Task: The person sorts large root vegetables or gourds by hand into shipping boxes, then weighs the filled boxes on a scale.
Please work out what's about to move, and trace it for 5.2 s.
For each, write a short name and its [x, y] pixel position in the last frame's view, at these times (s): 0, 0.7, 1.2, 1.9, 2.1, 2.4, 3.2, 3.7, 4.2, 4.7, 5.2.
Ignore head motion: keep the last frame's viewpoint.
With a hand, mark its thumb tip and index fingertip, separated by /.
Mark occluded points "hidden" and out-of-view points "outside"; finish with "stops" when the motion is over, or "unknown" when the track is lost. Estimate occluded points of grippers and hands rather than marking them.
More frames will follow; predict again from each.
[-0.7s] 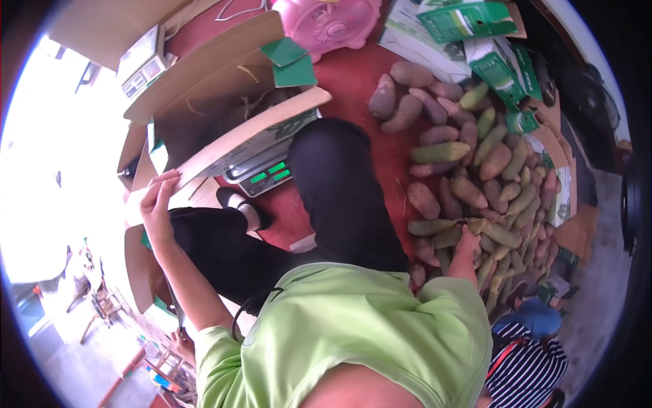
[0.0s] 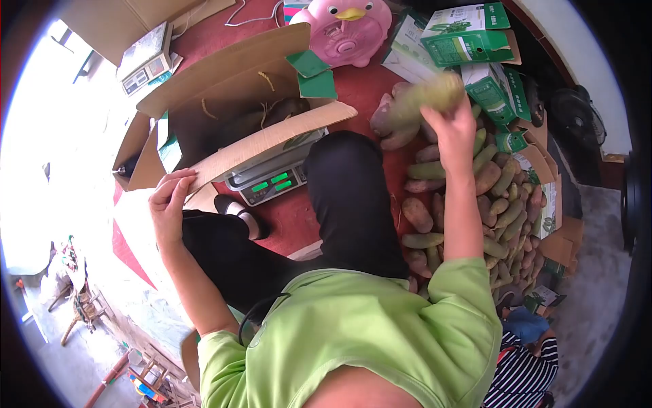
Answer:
open green and white cardboard box: [239, 114] [241, 123] [248, 115] [255, 108] [250, 108] [262, 111] [232, 116] [228, 122] [235, 132] [238, 129] [249, 123]
long tapered green radish: [423, 241] [423, 241] [423, 241] [423, 241] [423, 240] [420, 238] [433, 131] [232, 83] [359, 166] [399, 198] [393, 193]
left hand: [187, 179]/[192, 178] [183, 180]/[192, 177] [179, 177]/[191, 175] [177, 175]/[188, 172] [174, 177]/[186, 175] [177, 175]/[189, 172] [185, 181]/[192, 178] [187, 182]/[191, 179] [178, 178]/[187, 177] [143, 174]/[163, 170] [144, 172]/[165, 166]
right hand: [425, 107]/[441, 78] [294, 93]/[296, 67] [495, 137]/[502, 134] [429, 225]/[436, 218] [436, 236]/[441, 241] [430, 233]/[439, 239] [441, 136]/[460, 120] [250, 52]/[257, 39] [395, 133]/[396, 124] [381, 216]/[381, 211] [390, 224]/[391, 220]

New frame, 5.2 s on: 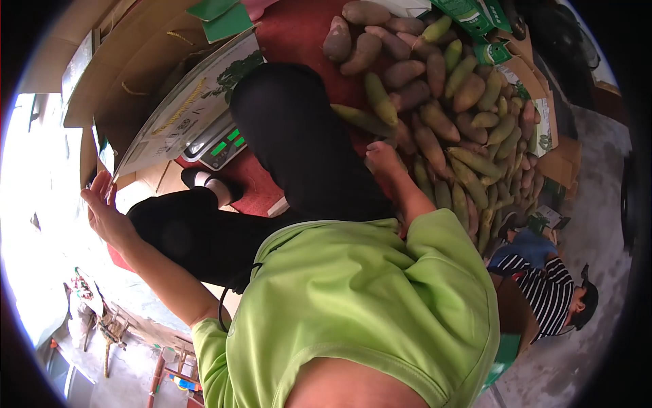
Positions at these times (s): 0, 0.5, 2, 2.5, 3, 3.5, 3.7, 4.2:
open green and white cardboard box: [168, 92] [166, 94] [158, 92] [144, 110] [139, 116] [142, 113] [149, 110] [169, 93]
long yellow-green radish: [380, 99] [380, 99] [366, 98] [352, 55] [158, 45] hidden hidden hidden
left hand: [81, 191]/[102, 173] [81, 189]/[103, 171] [94, 180]/[104, 172] [91, 183]/[100, 174] [86, 194]/[94, 182] [81, 206]/[90, 192] [79, 209]/[86, 192] [74, 212]/[78, 190]
right hand: [367, 153]/[368, 149] [382, 129]/[385, 123] [367, 141]/[368, 126] [365, 90]/[368, 59] [129, 59]/[111, 16] [142, 35]/[133, 26] outside outside

